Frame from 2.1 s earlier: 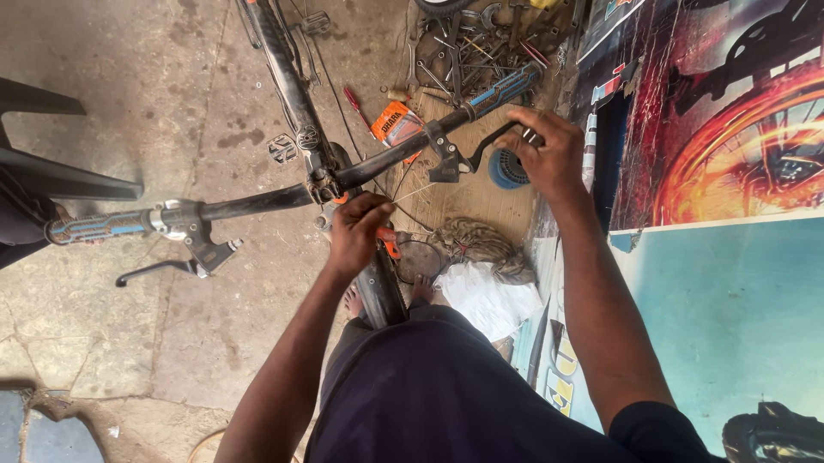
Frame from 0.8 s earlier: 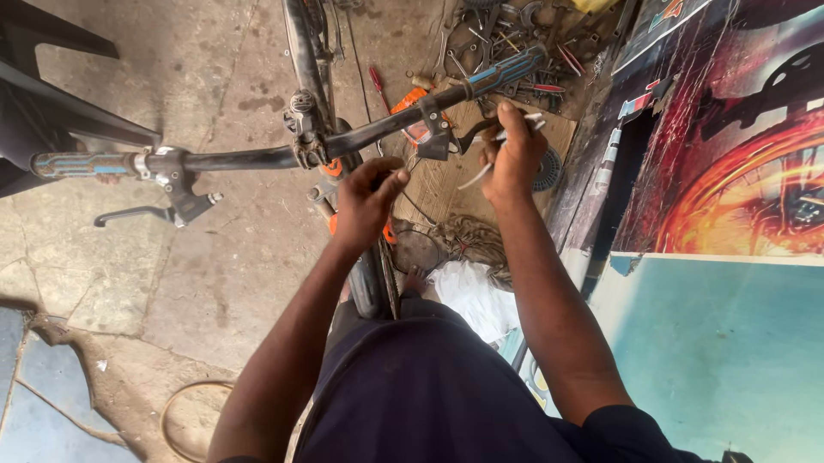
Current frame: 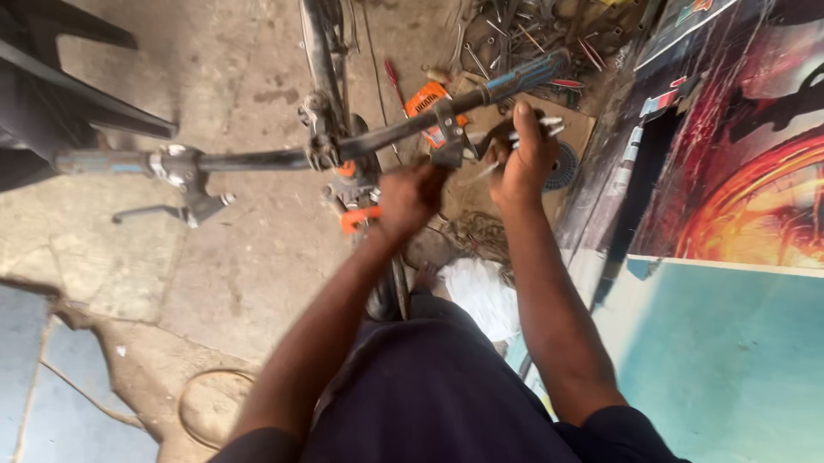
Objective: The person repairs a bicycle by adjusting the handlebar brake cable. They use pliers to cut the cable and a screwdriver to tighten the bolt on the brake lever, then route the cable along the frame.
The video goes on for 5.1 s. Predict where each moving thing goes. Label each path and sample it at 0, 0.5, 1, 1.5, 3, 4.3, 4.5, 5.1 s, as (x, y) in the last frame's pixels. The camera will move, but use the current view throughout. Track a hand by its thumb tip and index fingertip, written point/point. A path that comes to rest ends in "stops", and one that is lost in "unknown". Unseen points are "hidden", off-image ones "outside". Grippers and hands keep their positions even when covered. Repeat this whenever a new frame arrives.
metal pliers: (525, 136) (503, 177) (398, 290) (425, 340) (471, 397) (464, 373) (461, 368) (461, 356)
thin brake cable: (435, 212) (407, 214) (385, 237) (369, 331) (434, 371) (428, 345) (427, 341) (430, 329)
small silver barrel adjuster: hidden hidden hidden (380, 328) (419, 369) (414, 343) (414, 338) (423, 331)
left hand: (440, 174)/(447, 170) (397, 210)/(408, 218) (383, 237)/(391, 223) (376, 345)/(379, 324) (398, 396)/(396, 370) (403, 365)/(403, 358) (394, 347)/(399, 350) (405, 338)/(411, 347)
right hand: (521, 108)/(513, 118) (506, 158)/(499, 159) (390, 284)/(386, 277) (405, 327)/(406, 321) (437, 383)/(437, 348) (423, 354)/(427, 329) (421, 351)/(425, 326) (427, 348)/(425, 325)

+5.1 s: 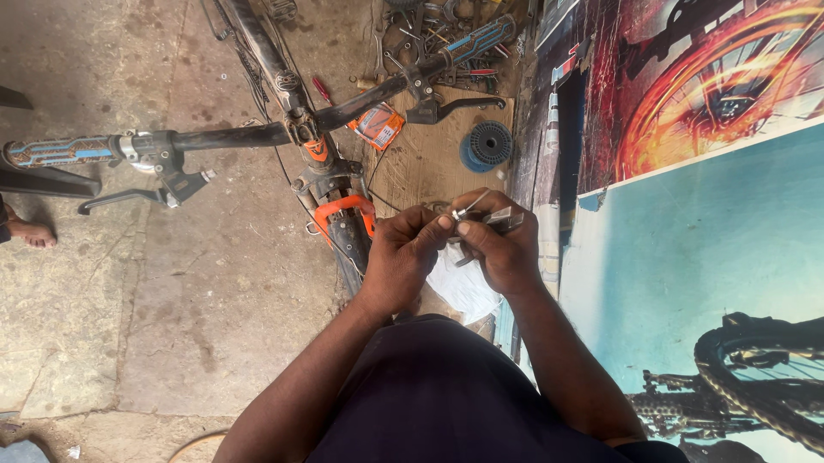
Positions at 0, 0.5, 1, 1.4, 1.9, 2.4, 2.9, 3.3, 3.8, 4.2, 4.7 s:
metal pliers: (496, 225) (498, 222) (503, 221) (509, 221) (516, 225) (522, 216) (520, 219) (515, 233) (438, 231) (399, 249) (434, 229)
thin brake cable: (465, 211) (467, 214) (467, 216) (472, 215) (477, 220) (476, 218) (455, 226) (454, 232) (406, 192) (381, 231) hidden
left hand: (447, 220)/(450, 237) (443, 219)/(449, 239) (459, 238)/(452, 236) (465, 233)/(460, 218) (470, 236)/(467, 226) (467, 233)/(465, 218) (478, 233)/(463, 206) (460, 220)/(460, 200) (406, 212)/(417, 197) (363, 252)/(373, 229) unknown
right hand: (465, 228)/(459, 211) (478, 226)/(468, 213) (478, 224)/(469, 215) (485, 223)/(475, 210) (487, 227)/(474, 216) (501, 215)/(493, 206) (493, 218)/(490, 213) (476, 230)/(478, 227) (413, 245)/(417, 210) (378, 264)/(376, 253) (421, 230)/(426, 214)

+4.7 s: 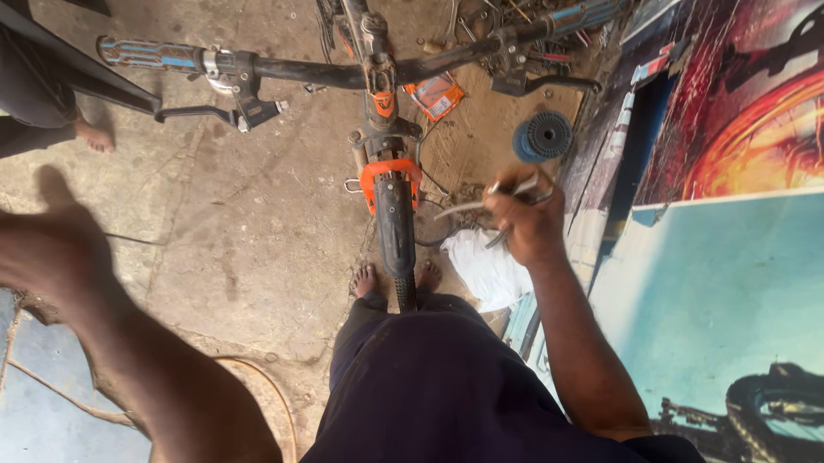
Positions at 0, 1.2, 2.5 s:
metal pliers: (505, 202) (512, 249) (376, 37)
right hand: (491, 200)/(499, 184) (476, 252)/(487, 241) (386, 56)/(376, 2)

